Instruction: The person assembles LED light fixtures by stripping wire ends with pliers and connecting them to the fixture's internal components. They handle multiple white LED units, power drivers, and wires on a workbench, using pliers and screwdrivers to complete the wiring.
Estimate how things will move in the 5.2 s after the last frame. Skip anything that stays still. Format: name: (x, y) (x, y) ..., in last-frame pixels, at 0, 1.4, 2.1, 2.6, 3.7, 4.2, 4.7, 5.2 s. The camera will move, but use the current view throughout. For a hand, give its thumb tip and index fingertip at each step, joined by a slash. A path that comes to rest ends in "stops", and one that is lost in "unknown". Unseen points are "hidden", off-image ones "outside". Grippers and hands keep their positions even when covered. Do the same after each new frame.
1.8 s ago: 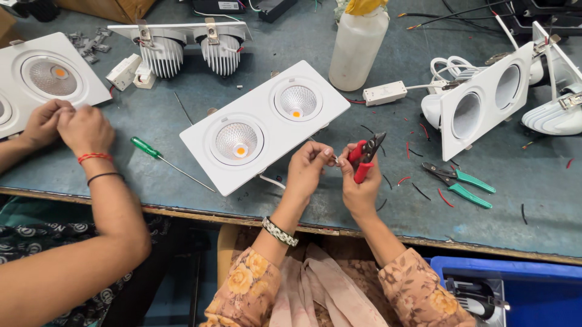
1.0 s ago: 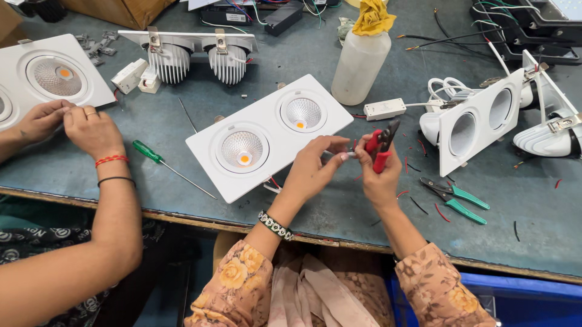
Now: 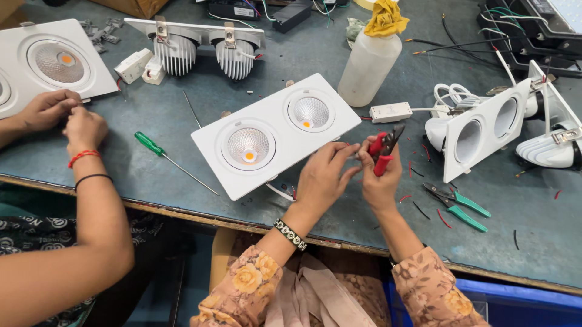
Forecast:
red-handled cutting pliers: (384, 149) (381, 171) (379, 171) (382, 174) (377, 180) (386, 174) stops
left hand: (353, 166)/(354, 147) (353, 169)/(356, 158) (351, 168)/(354, 157) (352, 168)/(354, 160) (345, 172)/(349, 157) (344, 178)/(339, 150) (343, 184)/(341, 161) (339, 187)/(341, 180)
right hand: (360, 152)/(370, 142) (392, 188)/(388, 147) (389, 185)/(388, 151) (395, 177)/(396, 159) (383, 189)/(388, 161) (371, 182)/(373, 167) (350, 180)/(350, 178) (349, 186)/(347, 185)

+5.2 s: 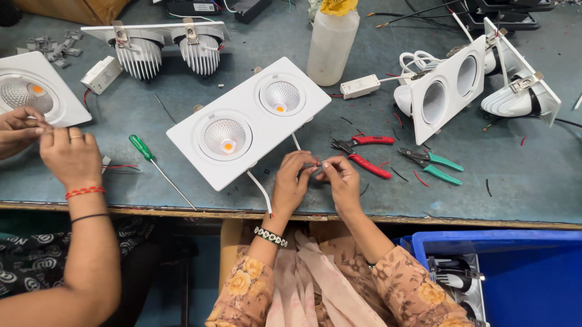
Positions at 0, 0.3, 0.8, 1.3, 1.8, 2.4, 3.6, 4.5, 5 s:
white twin LED light fixture with wire leads: (249, 123) (249, 128) (263, 138) (266, 147) (272, 157) (274, 155) (276, 158) stops
green-handled wire stripper: (431, 164) (431, 164) (415, 155) (437, 177) (381, 192) (374, 191) (343, 184) (457, 155) (362, 171)
left hand: (312, 167)/(313, 160) (315, 166)/(313, 162) (318, 171)/(315, 167) (318, 176)/(313, 172) (318, 186)/(317, 185) (318, 189)/(317, 187) (317, 186)/(319, 185) (315, 186)/(316, 185) (316, 190)/(319, 189)
right hand: (325, 164)/(323, 164) (340, 163)/(338, 163) (419, 170)/(433, 157) (446, 185)/(426, 192) (384, 217)/(379, 224) (369, 212)/(361, 204) (353, 203)/(356, 191) (456, 158)/(436, 173) (387, 189)/(375, 174)

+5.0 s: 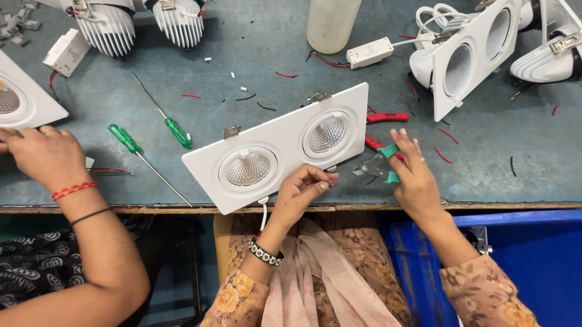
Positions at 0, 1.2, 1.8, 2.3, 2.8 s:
green-handled wire stripper: (381, 165) (357, 176) (358, 182) (358, 184) (509, 170)
left hand: (326, 182)/(329, 180) (326, 181)/(328, 180) (324, 179)/(325, 179) (323, 177)/(325, 179) (325, 169)/(328, 168)
right hand: (403, 176)/(391, 160) (384, 184)/(366, 166) (366, 192)/(372, 183) (361, 197)/(367, 191) (517, 174)/(489, 191)

